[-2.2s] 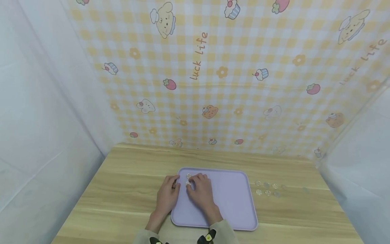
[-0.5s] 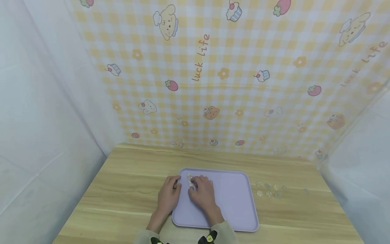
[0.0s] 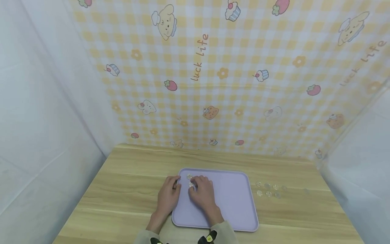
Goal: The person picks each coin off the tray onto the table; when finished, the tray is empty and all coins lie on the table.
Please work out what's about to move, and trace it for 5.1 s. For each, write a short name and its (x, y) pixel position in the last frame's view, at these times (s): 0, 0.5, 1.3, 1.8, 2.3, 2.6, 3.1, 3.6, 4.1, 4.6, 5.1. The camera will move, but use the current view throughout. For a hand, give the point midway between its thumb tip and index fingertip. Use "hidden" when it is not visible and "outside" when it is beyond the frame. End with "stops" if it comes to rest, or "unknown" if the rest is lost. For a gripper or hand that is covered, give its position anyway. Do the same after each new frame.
small silver coin: (191, 186) (190, 187) (187, 188) (185, 190) (183, 194) (183, 195) (192, 196) (214, 194) (243, 188) (261, 187) (283, 195)
right hand: (189, 186) (188, 189) (183, 190) (181, 191) (180, 196) (181, 196) (189, 199) (210, 196) (241, 189) (261, 188) (287, 194)

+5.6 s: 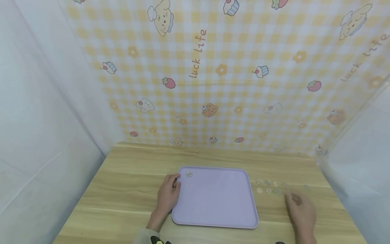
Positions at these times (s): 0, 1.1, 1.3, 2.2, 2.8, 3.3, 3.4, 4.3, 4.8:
right hand: (290, 196) (295, 194) (297, 193) (287, 190) (269, 186) (249, 179) (246, 178) (197, 172) (187, 173)

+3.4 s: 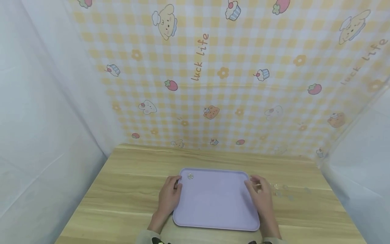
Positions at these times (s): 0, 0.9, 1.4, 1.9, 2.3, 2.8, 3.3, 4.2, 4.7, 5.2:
right hand: (247, 180) (198, 173) (188, 175) (186, 176) (186, 177) (188, 178) (189, 179) stops

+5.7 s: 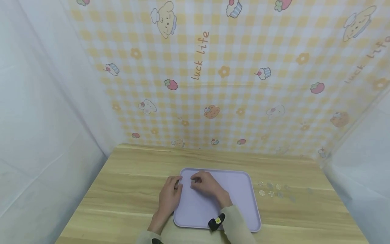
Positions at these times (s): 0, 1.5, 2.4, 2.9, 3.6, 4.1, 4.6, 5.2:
small silver coin: (193, 180) (200, 180) (229, 178) (252, 182) (289, 192) (305, 197) (304, 199) hidden
right hand: (188, 184) (197, 183) (228, 180) (251, 184) (290, 191) (307, 200) (307, 201) unknown

